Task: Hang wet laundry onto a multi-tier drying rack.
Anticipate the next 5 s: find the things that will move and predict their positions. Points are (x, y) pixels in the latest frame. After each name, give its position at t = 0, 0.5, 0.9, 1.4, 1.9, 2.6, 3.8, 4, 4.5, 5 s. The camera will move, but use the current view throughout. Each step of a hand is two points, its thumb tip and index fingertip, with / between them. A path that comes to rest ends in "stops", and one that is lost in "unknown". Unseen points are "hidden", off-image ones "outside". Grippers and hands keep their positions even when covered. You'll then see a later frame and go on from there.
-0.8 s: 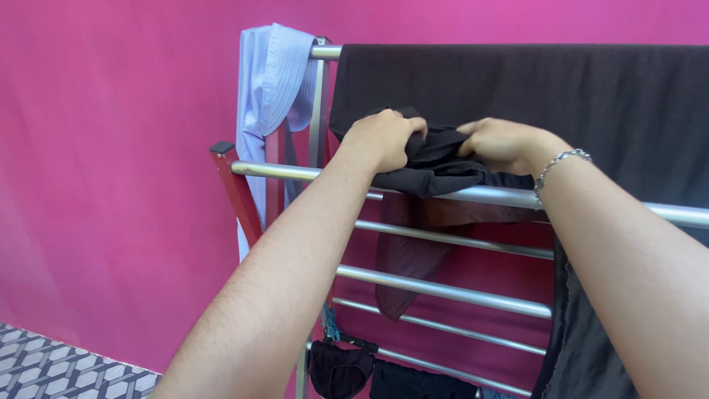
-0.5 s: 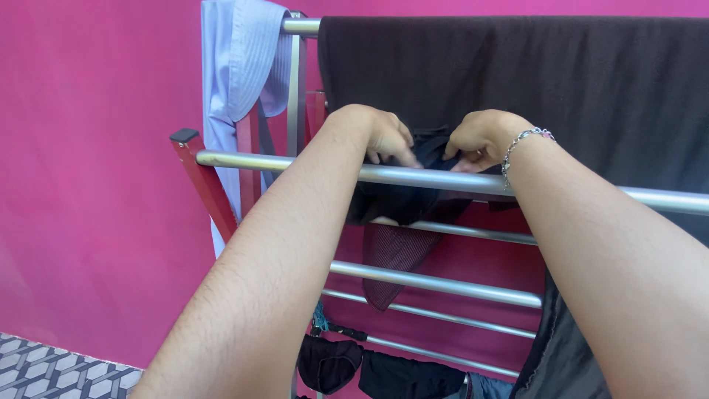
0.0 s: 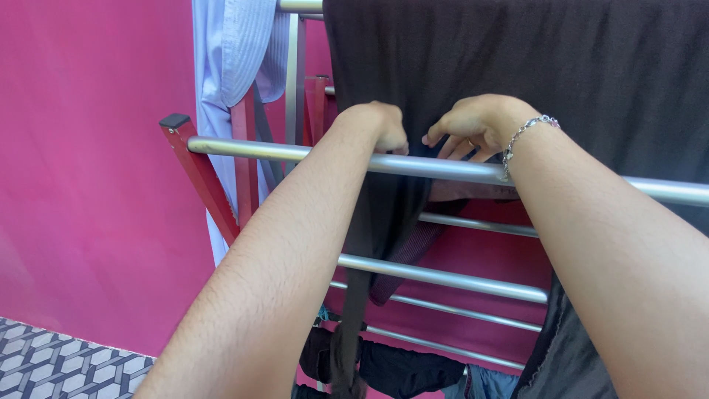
dark brown trousers: (476, 111) (519, 143) (519, 143) (519, 143) (519, 143) (471, 308) (455, 167) (451, 162) (449, 178) (455, 174)
left hand: (403, 153)/(395, 152) (503, 122)/(494, 112) (578, 142)/(570, 143) (555, 296)/(538, 292) outside/(406, 384) outside (473, 229)/(473, 215) (452, 221)/(457, 206) (431, 246)/(434, 246) (444, 217)/(437, 210)
right hand: (426, 140)/(437, 142) (501, 110)/(501, 119) (602, 95)/(588, 102) (559, 274)/(553, 272) outside (450, 394)/(446, 384) (496, 230)/(493, 229) (476, 231)/(481, 229) (480, 266)/(493, 274) (507, 229)/(507, 240)

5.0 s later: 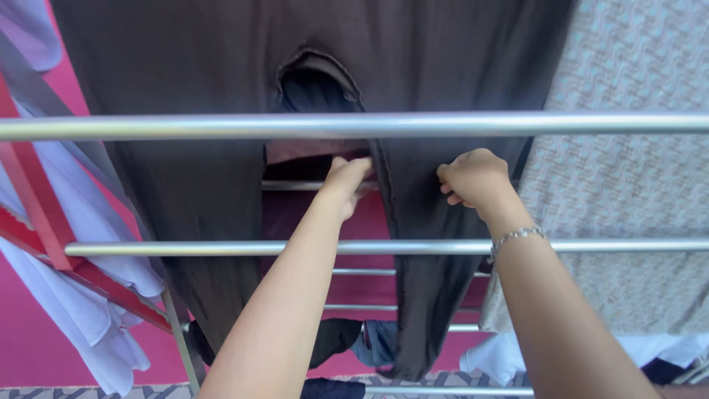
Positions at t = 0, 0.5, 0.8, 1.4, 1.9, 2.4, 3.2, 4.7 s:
dark brown trousers: (377, 111) (363, 103) (360, 79) (342, 98) (347, 104) (354, 109) (370, 112) (703, 133)
left hand: (373, 167)/(366, 160) (368, 156)/(366, 162) (343, 132)/(343, 141) (315, 146)/(320, 162) (309, 182)/(312, 204) (293, 163)/(301, 164) (309, 187)/(307, 186) unknown
right hand: (442, 169)/(444, 183) (401, 162)/(405, 163) (380, 153)/(370, 158) (372, 140)/(376, 158) (357, 180)/(369, 194) (407, 160)/(403, 174) (401, 204)/(392, 204) unknown

